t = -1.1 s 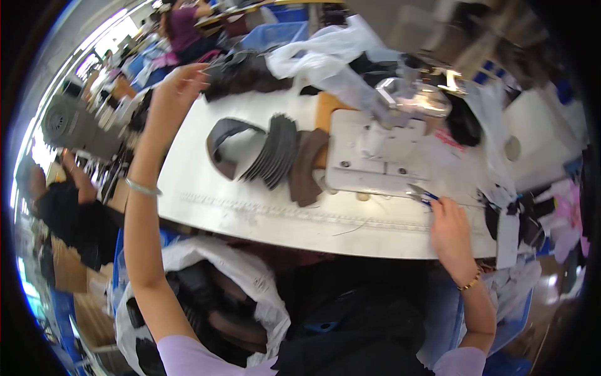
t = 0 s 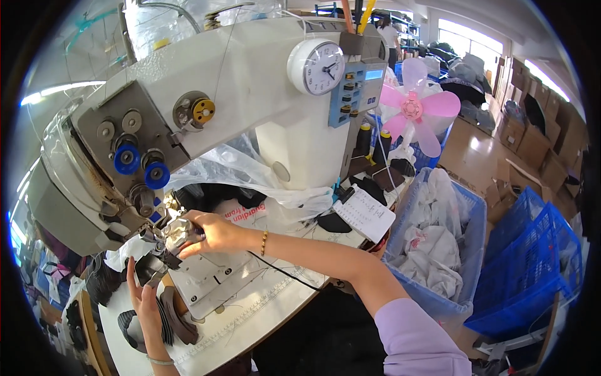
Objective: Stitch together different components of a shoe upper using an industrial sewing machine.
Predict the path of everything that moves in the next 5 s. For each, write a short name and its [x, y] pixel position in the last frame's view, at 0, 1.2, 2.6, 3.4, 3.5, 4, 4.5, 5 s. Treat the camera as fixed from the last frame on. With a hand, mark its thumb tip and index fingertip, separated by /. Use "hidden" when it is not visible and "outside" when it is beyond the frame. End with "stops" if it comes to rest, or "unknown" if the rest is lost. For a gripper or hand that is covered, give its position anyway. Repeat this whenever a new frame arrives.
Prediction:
blue-handled thread snips with black cord: hidden [215, 224] hidden hidden hidden [233, 209] [197, 237] [187, 246]
curved metal bobbin cover: [183, 235] [212, 235] stops
yellow bobbin: hidden hidden [198, 220] [198, 220] [198, 220] [188, 228] [179, 237] [210, 255]
left hand: [148, 282]/[133, 258] [174, 286]/[138, 252] [134, 278]/[132, 263] [133, 285]/[134, 276] [132, 286]/[133, 279] [161, 250]/[157, 248] [159, 249]/[153, 247] [153, 250]/[148, 248]
right hand: [185, 256]/[178, 224] [193, 229]/[202, 239] [183, 205]/[181, 209] [200, 180]/[196, 181] [211, 182]/[208, 180] [225, 230]/[214, 209] [194, 237]/[180, 229] [190, 236]/[178, 230]

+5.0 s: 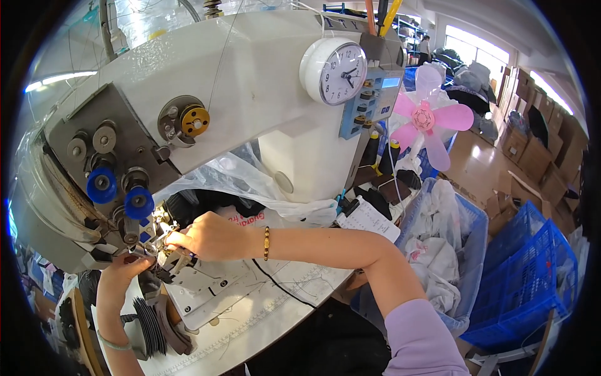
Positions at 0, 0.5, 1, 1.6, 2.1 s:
blue-handled thread snips with black cord: [183, 258] [186, 271] [290, 314] [279, 297] [283, 261]
yellow bobbin: [208, 268] [242, 285] [273, 299] [254, 297] [267, 249]
yellow bobbin in metal case: hidden hidden [223, 340] [218, 328] [214, 329]
left hand: [147, 261]/[143, 258] [130, 261]/[130, 256] [219, 341]/[217, 334] [225, 331]/[217, 319] [220, 332]/[216, 324]
right hand: [186, 248]/[174, 242] [185, 253]/[185, 247] [291, 299]/[278, 294] [279, 302]/[275, 290] [274, 260]/[275, 246]

